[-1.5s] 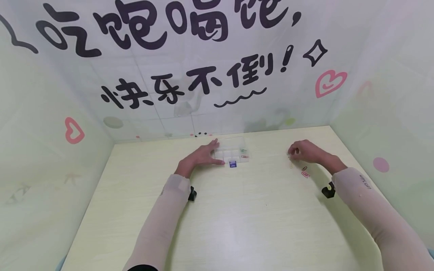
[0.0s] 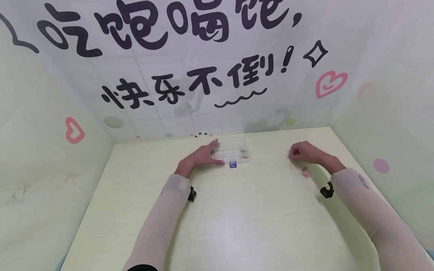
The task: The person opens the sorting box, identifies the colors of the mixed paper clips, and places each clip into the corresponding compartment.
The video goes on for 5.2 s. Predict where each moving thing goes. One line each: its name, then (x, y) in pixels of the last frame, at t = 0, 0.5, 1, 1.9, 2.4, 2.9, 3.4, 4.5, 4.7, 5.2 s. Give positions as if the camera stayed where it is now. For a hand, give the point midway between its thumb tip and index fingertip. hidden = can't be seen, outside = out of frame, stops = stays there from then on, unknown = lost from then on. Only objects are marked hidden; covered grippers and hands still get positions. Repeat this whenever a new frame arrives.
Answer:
red paper clip: (290, 158) (282, 156) (274, 154) (251, 154) (245, 154) stops
right hand: (284, 157) (278, 156) (269, 154) (246, 154) (239, 154) (240, 153) (247, 152) (278, 157) (284, 158) (295, 164)

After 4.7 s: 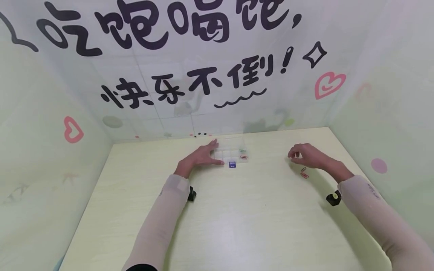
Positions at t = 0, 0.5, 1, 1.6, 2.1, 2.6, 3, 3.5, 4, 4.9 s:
dark red paper clip: (303, 170) (303, 170) (303, 170) (303, 169) (302, 168) (295, 160) (287, 156) (272, 154) (257, 153) (244, 155)
right hand: (283, 159) (294, 164) (297, 168) (298, 170) (296, 168) (291, 161) (283, 157) (269, 155) (253, 153) (239, 153)

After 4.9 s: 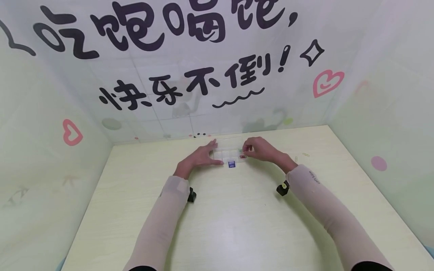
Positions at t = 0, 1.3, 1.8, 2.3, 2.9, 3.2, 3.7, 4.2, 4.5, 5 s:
yellow paper clip: (289, 165) (289, 165) (289, 165) (289, 165) (289, 165) (289, 164) (288, 164) (286, 164) (284, 162) (277, 157)
right hand: (238, 153) (263, 157) (274, 159) (283, 161) (282, 164) (281, 165) (282, 165) (282, 164) (280, 162) (274, 157)

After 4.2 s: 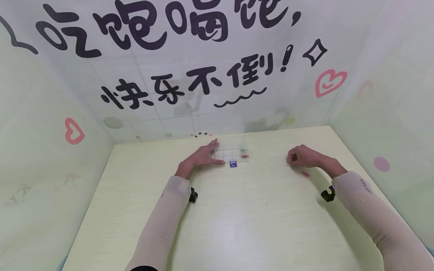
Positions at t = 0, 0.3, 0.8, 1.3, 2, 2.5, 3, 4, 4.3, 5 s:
yellow paper clip: (288, 164) (285, 162) (279, 157) (267, 154) (251, 151) (244, 150) (240, 149) (237, 152) stops
right hand: (284, 164) (282, 162) (276, 157) (262, 153) (246, 152) (240, 152) (236, 150) (236, 147) (244, 147) (264, 149)

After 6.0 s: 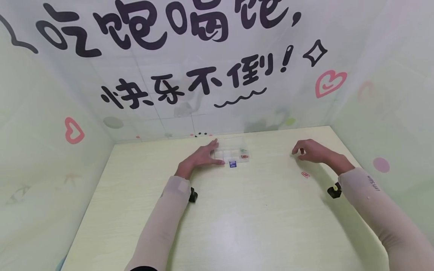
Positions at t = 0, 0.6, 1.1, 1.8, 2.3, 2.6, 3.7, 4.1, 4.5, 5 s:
yellow paper clip: (298, 160) (298, 159) (297, 160) (293, 158) (286, 154) (281, 152) (249, 145) (240, 147) (236, 148) (236, 150)
right hand: (289, 156) (290, 159) (293, 161) (289, 159) (281, 154) (275, 153) (244, 146) (236, 147) (232, 148) (231, 148)

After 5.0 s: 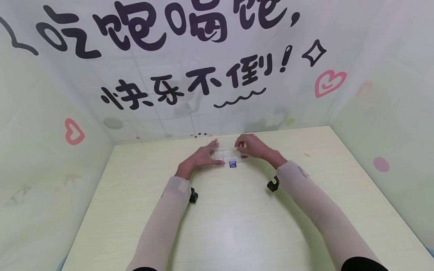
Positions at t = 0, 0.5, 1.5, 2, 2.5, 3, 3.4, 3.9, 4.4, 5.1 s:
yellow paper clip: (308, 155) (308, 155) (308, 155) (308, 155) (308, 155) (308, 155) (307, 155) (307, 155) (305, 154) (288, 151)
right hand: (231, 149) (240, 147) (271, 149) (287, 151) (298, 152) (302, 155) (302, 156) (303, 156) (300, 154) (284, 151)

